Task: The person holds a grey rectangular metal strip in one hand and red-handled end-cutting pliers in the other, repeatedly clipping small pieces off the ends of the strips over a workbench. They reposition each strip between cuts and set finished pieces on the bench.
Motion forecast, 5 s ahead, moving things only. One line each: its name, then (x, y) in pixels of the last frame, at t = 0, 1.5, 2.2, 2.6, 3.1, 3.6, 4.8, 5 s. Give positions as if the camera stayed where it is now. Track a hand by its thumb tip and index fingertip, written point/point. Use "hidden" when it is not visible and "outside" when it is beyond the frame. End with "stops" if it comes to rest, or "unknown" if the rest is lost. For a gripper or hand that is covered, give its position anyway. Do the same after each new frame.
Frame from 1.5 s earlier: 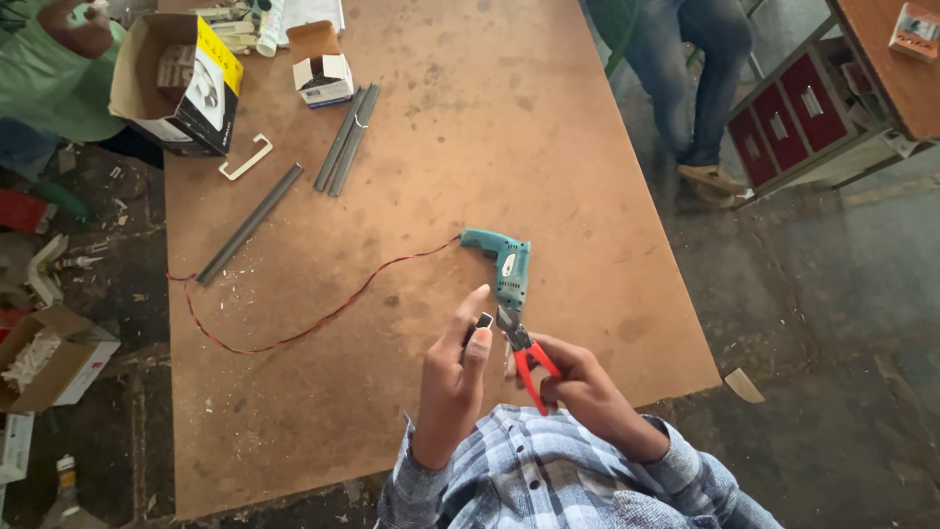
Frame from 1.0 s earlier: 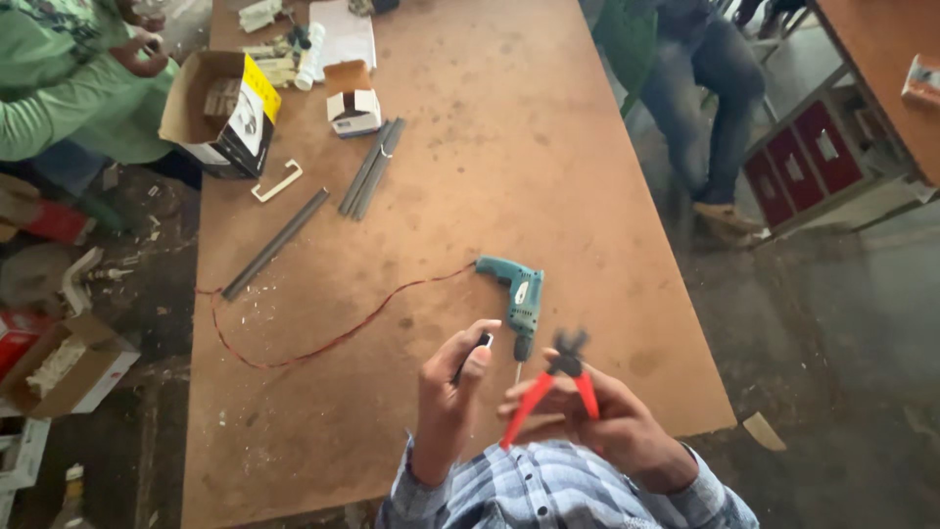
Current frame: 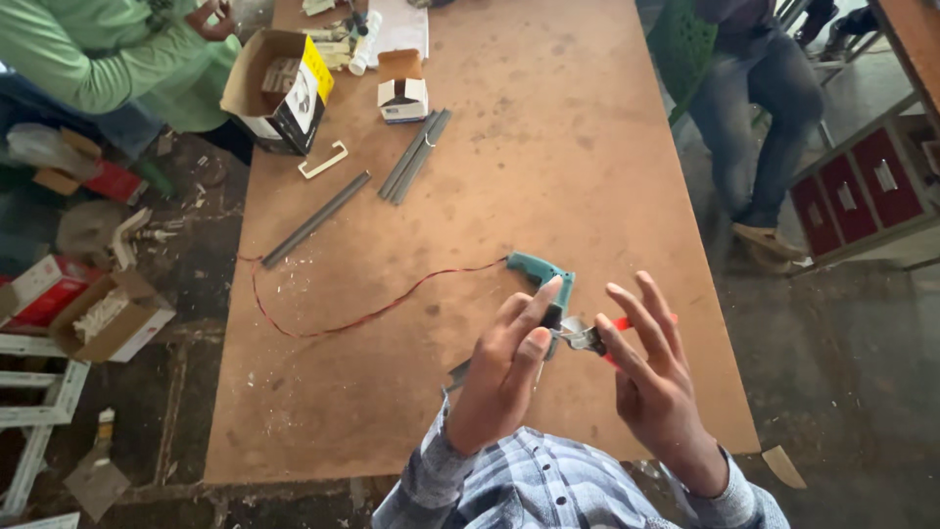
red-handled cutting pliers: (605, 336) (601, 354) (600, 359) (582, 375) (605, 347) (608, 362) (557, 398) (563, 390)
grey rectangular metal strip: (507, 348) (487, 355) (506, 358) (509, 315) (516, 321) (492, 308) (523, 406) (516, 407)
left hand: (541, 331)/(554, 285) (540, 344)/(556, 300) (548, 354)/(567, 327) (465, 264)/(509, 264) (449, 244)/(504, 245) (389, 243)/(420, 231) (525, 398)/(546, 407) (530, 408)/(528, 425)
right hand: (630, 352)/(597, 318) (637, 375)/(585, 330) (612, 417)/(584, 340) (586, 428)/(561, 340) (583, 377)/(590, 327) (582, 392)/(586, 344) (534, 415)/(533, 415) (540, 404)/(539, 408)

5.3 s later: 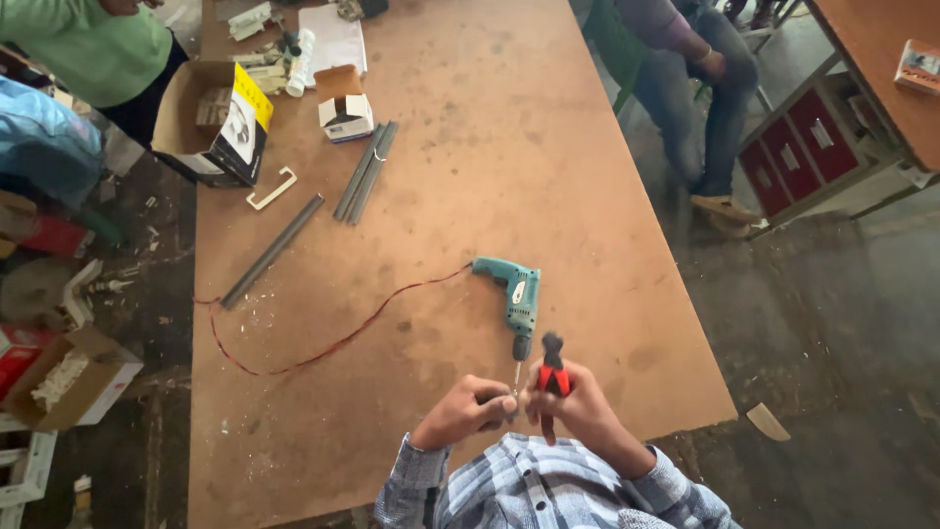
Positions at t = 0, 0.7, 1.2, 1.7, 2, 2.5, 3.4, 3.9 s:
red-handled cutting pliers: (552, 373) (568, 339) (564, 346) (569, 319) (569, 322) (563, 328) (540, 409) (558, 370)
grey rectangular metal strip: (492, 403) (480, 335) (480, 317) (462, 373) (465, 377) (466, 382) (459, 372) (467, 347)
left hand: (514, 400)/(505, 420) (497, 321)/(494, 343) (498, 305)/(497, 293) (517, 331)/(503, 300) (519, 333)/(503, 302) (511, 333)/(496, 303) (501, 329)/(484, 296) (491, 335)/(479, 309)
right hand: (529, 394)/(528, 386) (559, 380)/(539, 329) (551, 379)/(527, 322) (590, 332)/(575, 270) (591, 334)/(579, 274) (591, 335)/(571, 281) (546, 449)/(499, 406) (567, 383)/(545, 320)

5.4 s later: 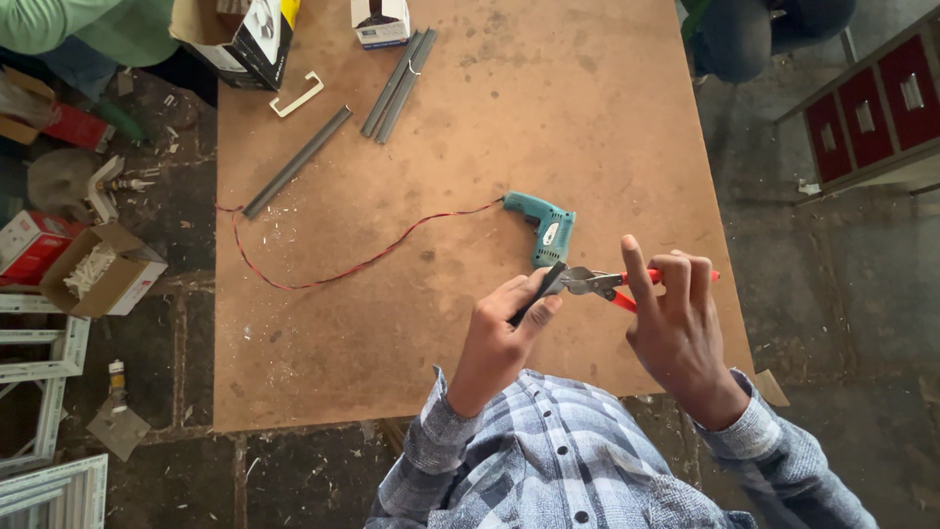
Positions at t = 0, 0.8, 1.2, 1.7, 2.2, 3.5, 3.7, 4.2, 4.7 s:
red-handled cutting pliers: (620, 285) (628, 293) (624, 316) (627, 295) (626, 296) (610, 314) (593, 324) (568, 326) (568, 316)
grey rectangular metal strip: (523, 306) (539, 313) (534, 311) (535, 309) (537, 310) (525, 324) (531, 333) stops
left hand: (554, 297)/(556, 273) (566, 306)/(575, 280) (561, 304)/(567, 274) (562, 304)/(571, 277) (561, 303)/(569, 297) (565, 323)/(551, 306) (574, 340)/(560, 320) (546, 333)/(547, 317) (556, 328)/(556, 316)
right hand: (652, 313)/(629, 238) (624, 318)/(603, 249) (626, 333)/(609, 260) (657, 308)/(653, 241) (661, 316)/(640, 245) (604, 366)/(568, 296) (579, 371)/(559, 304) (576, 394)/(536, 312) (555, 373)/(532, 319)

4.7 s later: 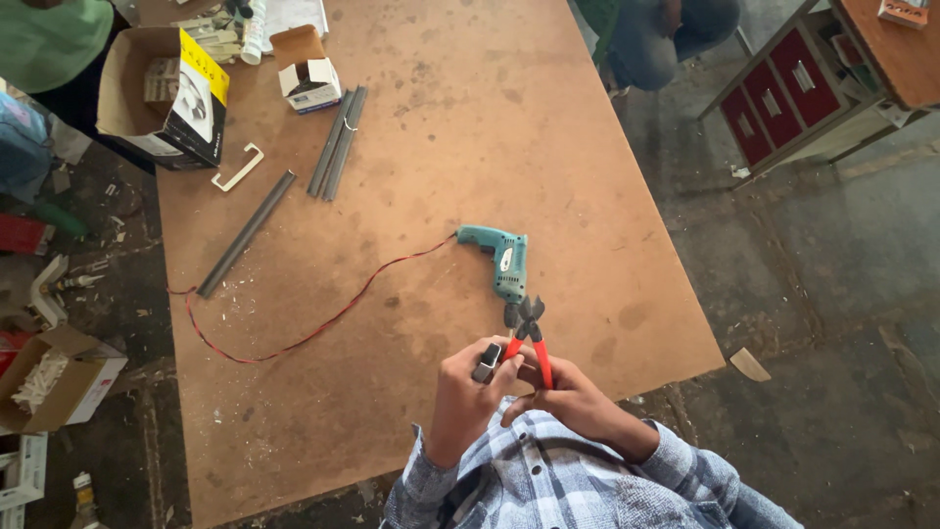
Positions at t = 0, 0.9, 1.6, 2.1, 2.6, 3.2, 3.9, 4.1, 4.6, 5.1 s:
red-handled cutting pliers: (527, 341) (538, 337) (518, 349) (551, 340) (557, 349) (555, 349) (559, 351) stops
grey rectangular metal strip: (486, 366) (468, 366) (460, 331) (445, 334) (442, 338) (441, 345) (446, 348) (446, 350) (460, 353) (464, 352)
left hand: (515, 356)/(513, 344) (457, 332)/(497, 338) (467, 327)/(481, 312) (495, 353)/(489, 284) (504, 380)/(504, 297) (505, 381)/(502, 298) (510, 385)/(504, 299) (511, 383)/(505, 300) (514, 387)/(510, 303) (515, 383)/(516, 306)
right hand: (525, 399)/(494, 350) (558, 402)/(512, 320) (549, 404)/(493, 347) (581, 365)/(527, 308) (585, 358)/(537, 319) (593, 351)/(544, 317) (597, 349)/(553, 324) (590, 352)/(551, 328) (581, 351)/(556, 335) (567, 354)/(550, 332)

